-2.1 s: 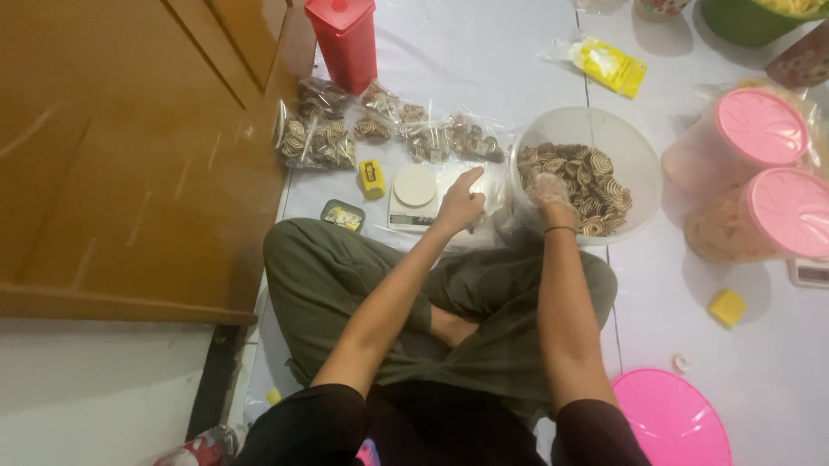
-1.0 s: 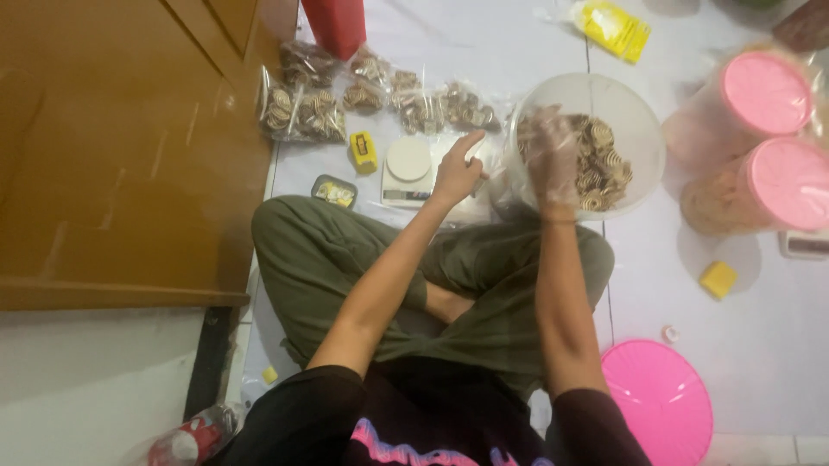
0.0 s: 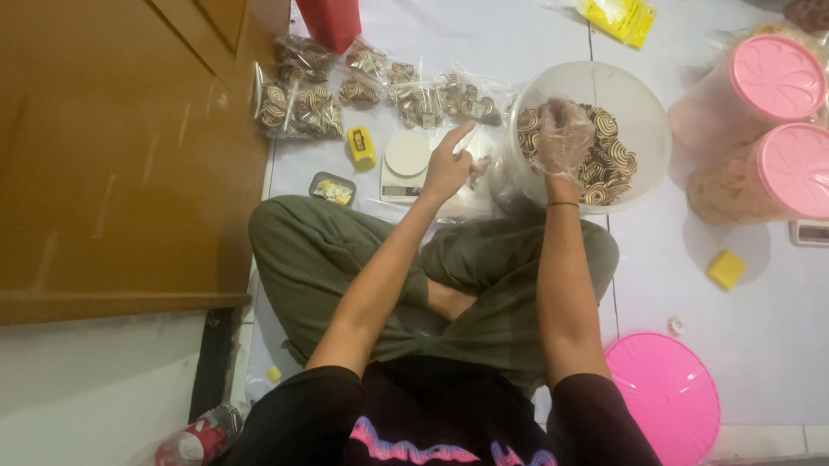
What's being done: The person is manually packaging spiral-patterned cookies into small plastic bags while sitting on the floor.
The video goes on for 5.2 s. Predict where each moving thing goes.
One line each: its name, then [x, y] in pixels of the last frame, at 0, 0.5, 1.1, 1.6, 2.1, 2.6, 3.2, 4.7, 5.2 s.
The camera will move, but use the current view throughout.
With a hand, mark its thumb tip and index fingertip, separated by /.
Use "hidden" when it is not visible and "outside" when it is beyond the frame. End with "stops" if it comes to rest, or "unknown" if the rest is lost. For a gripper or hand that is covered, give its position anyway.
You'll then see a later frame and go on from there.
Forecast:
left hand: [468, 158]/[477, 123] [463, 159]/[476, 130] [464, 160]/[473, 126] [466, 160]/[473, 123] [454, 160]/[462, 125] [451, 160]/[459, 126] [449, 165]/[458, 131] [451, 160]/[454, 125] [452, 163]/[457, 123]
right hand: [541, 110]/[542, 102] [525, 145]/[521, 139] [532, 116]/[534, 111] [474, 152]/[472, 142] [534, 133]/[535, 136] [524, 142]/[524, 148] [525, 148]/[521, 152] [543, 108]/[543, 100] [494, 134]/[489, 129]

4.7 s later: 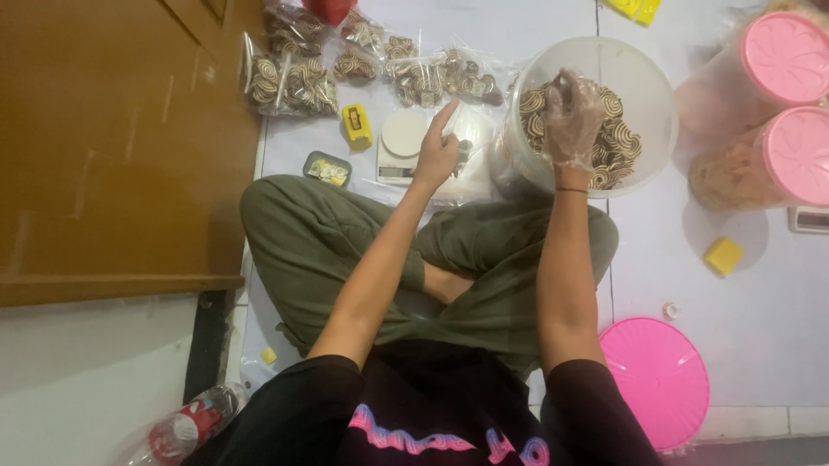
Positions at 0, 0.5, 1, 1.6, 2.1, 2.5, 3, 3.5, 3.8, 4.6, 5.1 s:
left hand: [452, 140]/[456, 102] [454, 144]/[460, 100] [451, 137]/[457, 93] [454, 145]/[464, 107] [455, 149]/[465, 111] stops
right hand: [551, 88]/[551, 78] [498, 113]/[493, 108] [525, 130]/[510, 116] [531, 151]/[538, 145] [542, 148]/[544, 132] [534, 149]/[538, 136] [538, 145]/[538, 122] [517, 112]/[531, 84] [502, 122]/[499, 103] [543, 152]/[546, 145] [556, 111]/[557, 89]

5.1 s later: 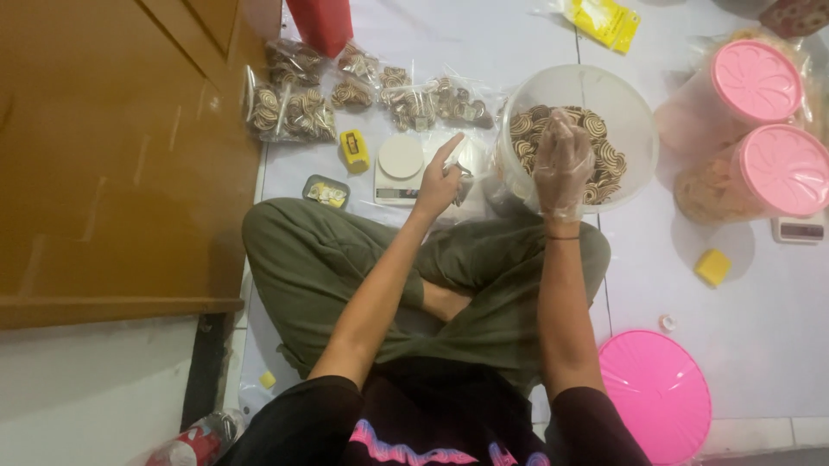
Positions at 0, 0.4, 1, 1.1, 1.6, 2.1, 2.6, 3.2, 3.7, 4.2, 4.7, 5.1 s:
small clear plastic cookie bag: [464, 176] [458, 172] [456, 168] [455, 169] [460, 177] [465, 177] [464, 179] [462, 178] [465, 178] [450, 169] [431, 156] [428, 167]
spiral-patterned cookie: [560, 119] [463, 139] hidden hidden hidden hidden hidden hidden hidden hidden hidden hidden
left hand: [453, 174]/[462, 136] [442, 171]/[451, 125] [442, 170]/[448, 127] [442, 171]/[448, 129] [447, 178]/[453, 137] [451, 180]/[460, 139] [450, 181]/[456, 141] [448, 178]/[454, 140] [453, 174]/[463, 130] [434, 161]/[444, 125] [405, 148]/[424, 141] [423, 157]/[410, 140]
right hand: [546, 133]/[545, 113] [471, 162]/[449, 147] [526, 140]/[519, 127] [533, 155]/[540, 131] [536, 180]/[534, 169] [523, 180]/[527, 171] [524, 190]/[523, 177] [545, 149]/[541, 139] [475, 165]/[461, 144] [464, 177]/[457, 170] [461, 143]/[457, 137] [441, 179]/[448, 150]

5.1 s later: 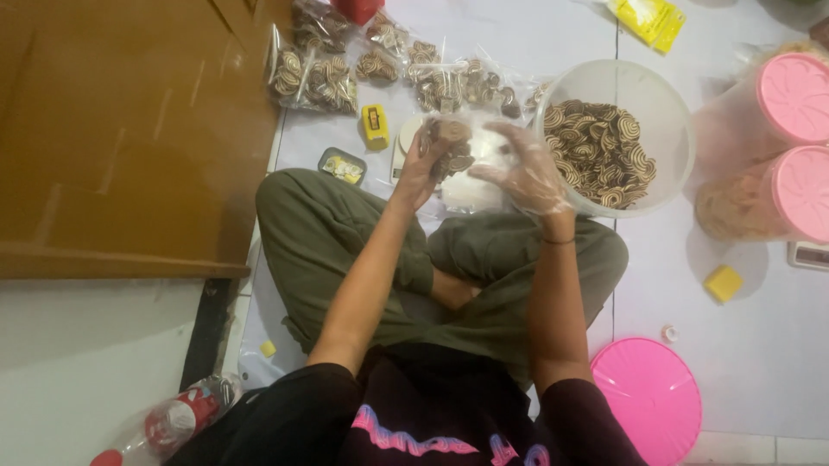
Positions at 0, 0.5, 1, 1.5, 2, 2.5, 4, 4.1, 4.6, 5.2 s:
small clear plastic cookie bag: [452, 146] [474, 154] [452, 149] [437, 137] [431, 146] [431, 146] [480, 148] [480, 153] [472, 146] [469, 149]
small dark tray of yellow labels: [342, 166] [358, 169] [363, 157] [357, 165] stops
left hand: [449, 135]/[436, 115] [371, 181]/[359, 152] [384, 164]/[360, 134] [408, 178]/[416, 176] [404, 177]/[418, 153] [391, 163]/[400, 150] [426, 207]/[437, 192] [426, 200]/[437, 184] [420, 193]/[431, 164] [424, 194]/[437, 177]
right hand: [467, 160]/[479, 130] [485, 137]/[488, 140] [468, 131]/[468, 137] [455, 126]/[454, 131] [454, 150]/[458, 142] [484, 167]/[487, 161] [496, 131]/[498, 127] [497, 132]/[499, 130] [490, 137]/[493, 133] [489, 139]/[492, 135]

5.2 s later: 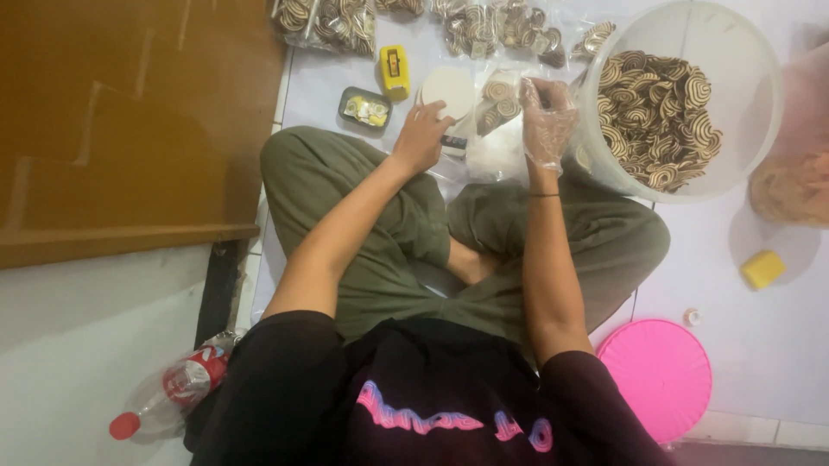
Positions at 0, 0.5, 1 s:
left hand: [435, 141]/[451, 122] [433, 149]/[448, 143] [402, 93]/[409, 69]

